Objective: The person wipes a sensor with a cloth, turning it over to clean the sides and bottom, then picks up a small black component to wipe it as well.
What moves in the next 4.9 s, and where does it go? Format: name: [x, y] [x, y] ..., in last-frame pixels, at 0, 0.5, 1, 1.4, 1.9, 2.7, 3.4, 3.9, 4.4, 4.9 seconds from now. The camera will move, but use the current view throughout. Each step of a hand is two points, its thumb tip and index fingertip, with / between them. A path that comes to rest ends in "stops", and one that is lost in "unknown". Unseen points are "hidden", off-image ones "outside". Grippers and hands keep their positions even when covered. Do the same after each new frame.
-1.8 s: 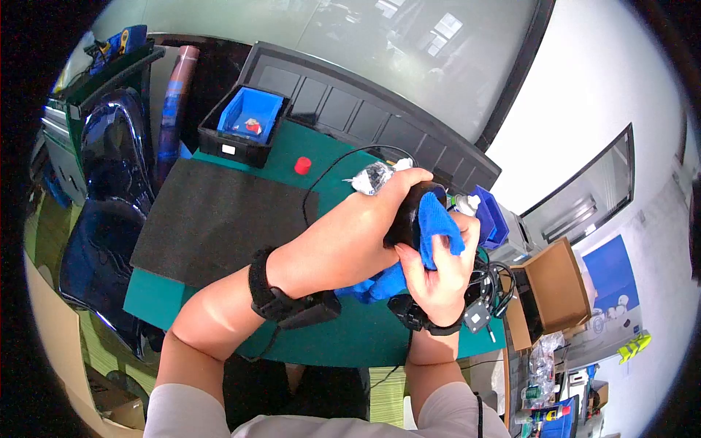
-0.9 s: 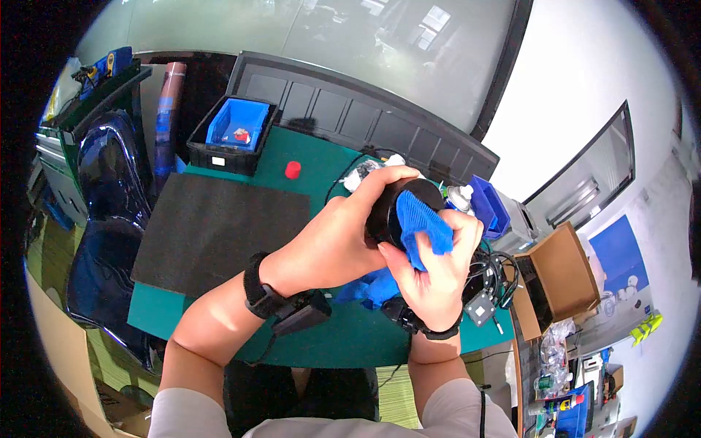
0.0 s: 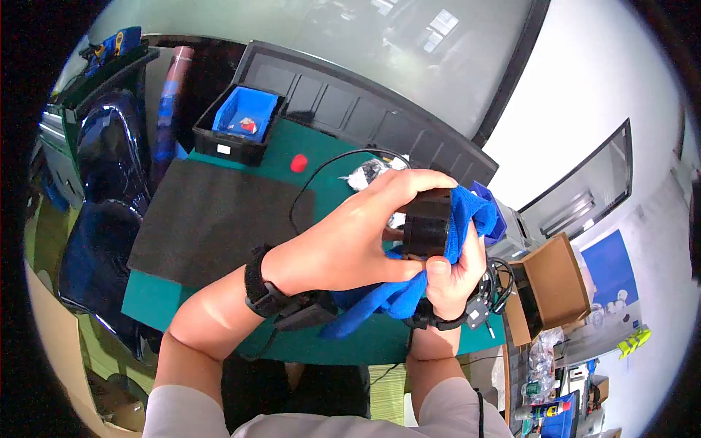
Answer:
round black sensor with cable: [428, 222] [435, 233] [432, 234] [432, 236] [411, 235] [404, 240] [401, 245] [405, 237] stops
blue microfiber cloth: [422, 274] [422, 283] [441, 267] [427, 275] [416, 264] [411, 267] [407, 266] [408, 264] [409, 265] [410, 271]
left hand: [420, 270]/[448, 181] [439, 275]/[443, 183] [423, 209]/[442, 198] [421, 217]/[433, 197] [411, 187]/[417, 220] [411, 200]/[412, 232] [401, 209]/[412, 202] [399, 215]/[403, 198] stops
right hand: [423, 266]/[445, 203] [415, 275]/[452, 215] [388, 279]/[435, 241] [390, 292]/[459, 207] [367, 272]/[439, 218] [374, 261]/[422, 209] [354, 289]/[421, 201] [375, 279]/[435, 201] [371, 268]/[427, 225] [367, 283]/[429, 212]

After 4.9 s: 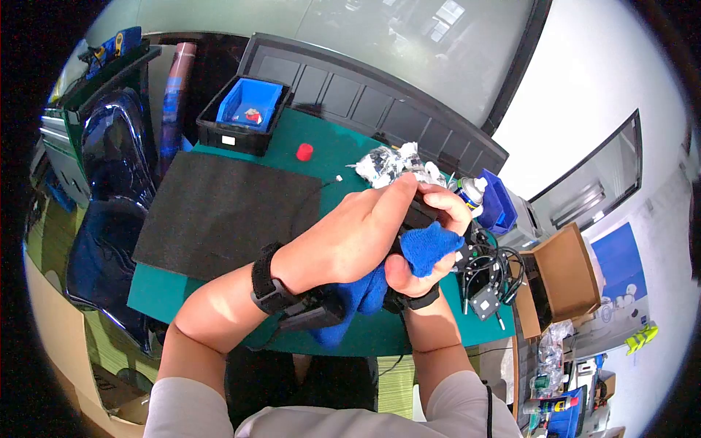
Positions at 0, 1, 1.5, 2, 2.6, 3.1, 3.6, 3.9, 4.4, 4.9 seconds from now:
round black sensor with cable: [415, 222] [423, 232] [416, 223] [388, 220] [405, 224] [410, 227] [410, 227] [413, 228] [416, 228] [422, 225]
blue microfiber cloth: [416, 257] [439, 256] [425, 252] [397, 252] [373, 276] [375, 283] [375, 285] [372, 286] [376, 288] [374, 291]
left hand: [404, 200]/[407, 185] [410, 200]/[428, 194] [409, 192]/[422, 194] [404, 175]/[411, 194] [408, 197]/[419, 188] [418, 184]/[431, 195] [417, 191]/[430, 198] [421, 206]/[437, 197] [424, 190]/[439, 207] [421, 178]/[418, 201]
right hand: [372, 271]/[436, 195] [380, 273]/[462, 196] [376, 276]/[460, 186] [347, 254]/[412, 184] [372, 256]/[415, 211] [393, 260]/[444, 192] [390, 254]/[437, 207] [382, 256]/[426, 215] [389, 254]/[442, 205] [377, 254]/[434, 189]

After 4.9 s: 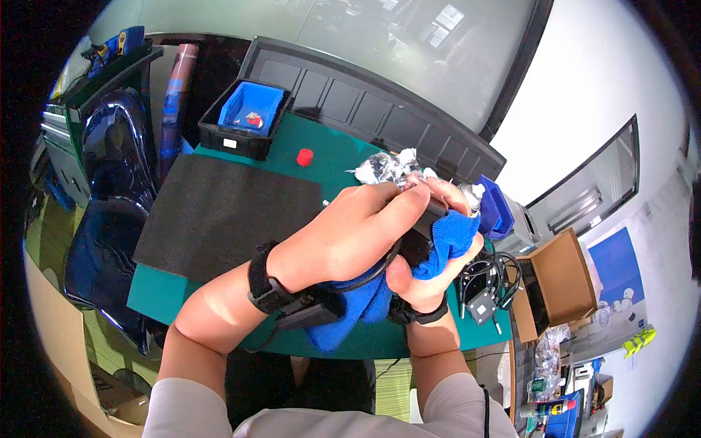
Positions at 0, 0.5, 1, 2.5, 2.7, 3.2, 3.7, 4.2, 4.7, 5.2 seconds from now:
round black sensor with cable: [421, 230] [420, 230] [410, 225] [399, 173] [401, 174] [403, 180] [408, 179] [401, 170] [380, 156] [349, 124]
blue microfiber cloth: [375, 293] [375, 293] [381, 282] [426, 263] [418, 259] [400, 253] [436, 262] [438, 225] [424, 241] [412, 205]
left hand: [421, 185]/[417, 207] [419, 187]/[403, 211] [414, 195]/[420, 195] [363, 129]/[433, 164] [360, 137]/[435, 178] [361, 145]/[423, 182] [362, 139]/[433, 187] [357, 130]/[422, 162] [337, 117]/[408, 143] [292, 93]/[375, 100]
right hand: [377, 258]/[433, 195] [382, 259]/[449, 207] [396, 279]/[434, 185] [504, 230]/[475, 181] [478, 244]/[458, 189] [427, 211]/[443, 185] [503, 205]/[483, 173] [496, 200]/[479, 180] [481, 198]/[464, 197] [477, 201]/[462, 200]

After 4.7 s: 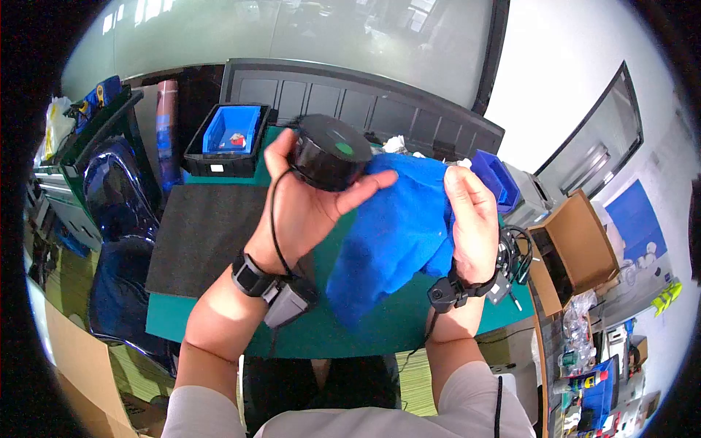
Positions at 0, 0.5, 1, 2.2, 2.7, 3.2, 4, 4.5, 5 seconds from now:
round black sensor with cable: [330, 153] [290, 131] [353, 182] [344, 181] [359, 215] [353, 202] [336, 153] [345, 165] [331, 149]
blue microfiber cloth: [394, 230] [372, 195] [395, 237] [369, 255] [405, 293] [431, 252] [378, 219] [363, 226] [397, 208]
left hand: [282, 127]/[354, 134] [234, 118]/[306, 102] [319, 134]/[383, 158] [294, 125]/[380, 154] [307, 149]/[404, 203] [302, 139]/[386, 176] [297, 127]/[372, 134] [307, 142]/[360, 159] [293, 128]/[366, 127]
right hand: [452, 173]/[435, 175] [449, 177]/[436, 180] [465, 164]/[434, 160] [457, 380]/[475, 368] [492, 312]/[493, 279] [504, 236]/[490, 210] [415, 179]/[416, 154] [385, 202]/[375, 166] [423, 198]/[430, 155]

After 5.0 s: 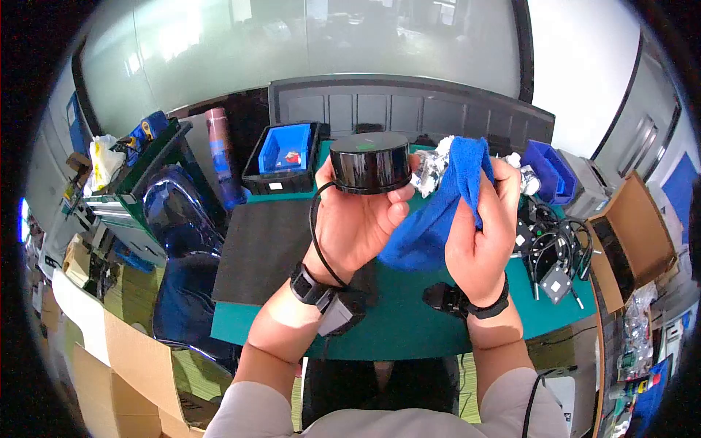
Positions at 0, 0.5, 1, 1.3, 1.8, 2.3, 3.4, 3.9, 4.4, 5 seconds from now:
round black sensor with cable: [370, 163] [392, 168] [405, 176] [392, 176] [391, 173] [433, 175] [428, 180] stops
blue microfiber cloth: [438, 214] [431, 229] [418, 201] [433, 205] [430, 228] [443, 229] [447, 233] [440, 240] [432, 235] [435, 237]
left hand: [332, 147]/[399, 138] [339, 150]/[416, 150] [361, 173]/[417, 173] [346, 164]/[409, 152] [332, 161]/[401, 146] [396, 180]/[403, 126] [428, 219]/[423, 154] [423, 220]/[430, 156] [423, 211]/[422, 150] [423, 211]/[425, 155]
right hand: [463, 201]/[463, 157] [437, 203]/[442, 158] [410, 217]/[405, 180] [418, 210]/[425, 166] [408, 219]/[436, 159] [403, 222]/[451, 149] [443, 230]/[460, 160] [446, 204]/[465, 165] [451, 176]/[459, 162] [474, 166]/[465, 162]

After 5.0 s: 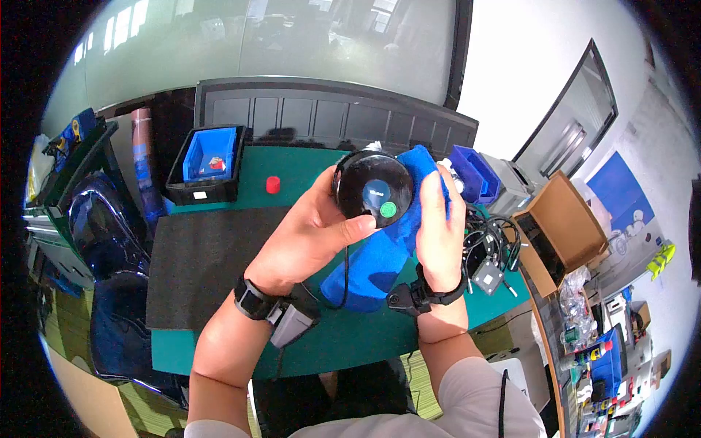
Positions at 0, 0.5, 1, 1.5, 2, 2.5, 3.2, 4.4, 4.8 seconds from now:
blue microfiber cloth: [383, 243] [385, 241] [439, 235] [429, 218] [429, 223] [426, 224] [430, 218] [375, 256] [382, 253]
left hand: [374, 219]/[370, 162] [375, 217]/[367, 161] [383, 221]/[377, 168] [375, 210]/[371, 167] [374, 209]/[373, 167] [379, 214]/[377, 168] [377, 210]/[377, 165] [368, 203]/[367, 162] [377, 211]/[374, 165]
right hand: [424, 173]/[411, 169] [393, 212]/[404, 161] [496, 158]/[479, 156] [459, 164]/[456, 166] [454, 151]/[457, 160] [447, 157]/[448, 161] [471, 158]/[474, 156] [393, 251]/[391, 234] [410, 233]/[417, 210]

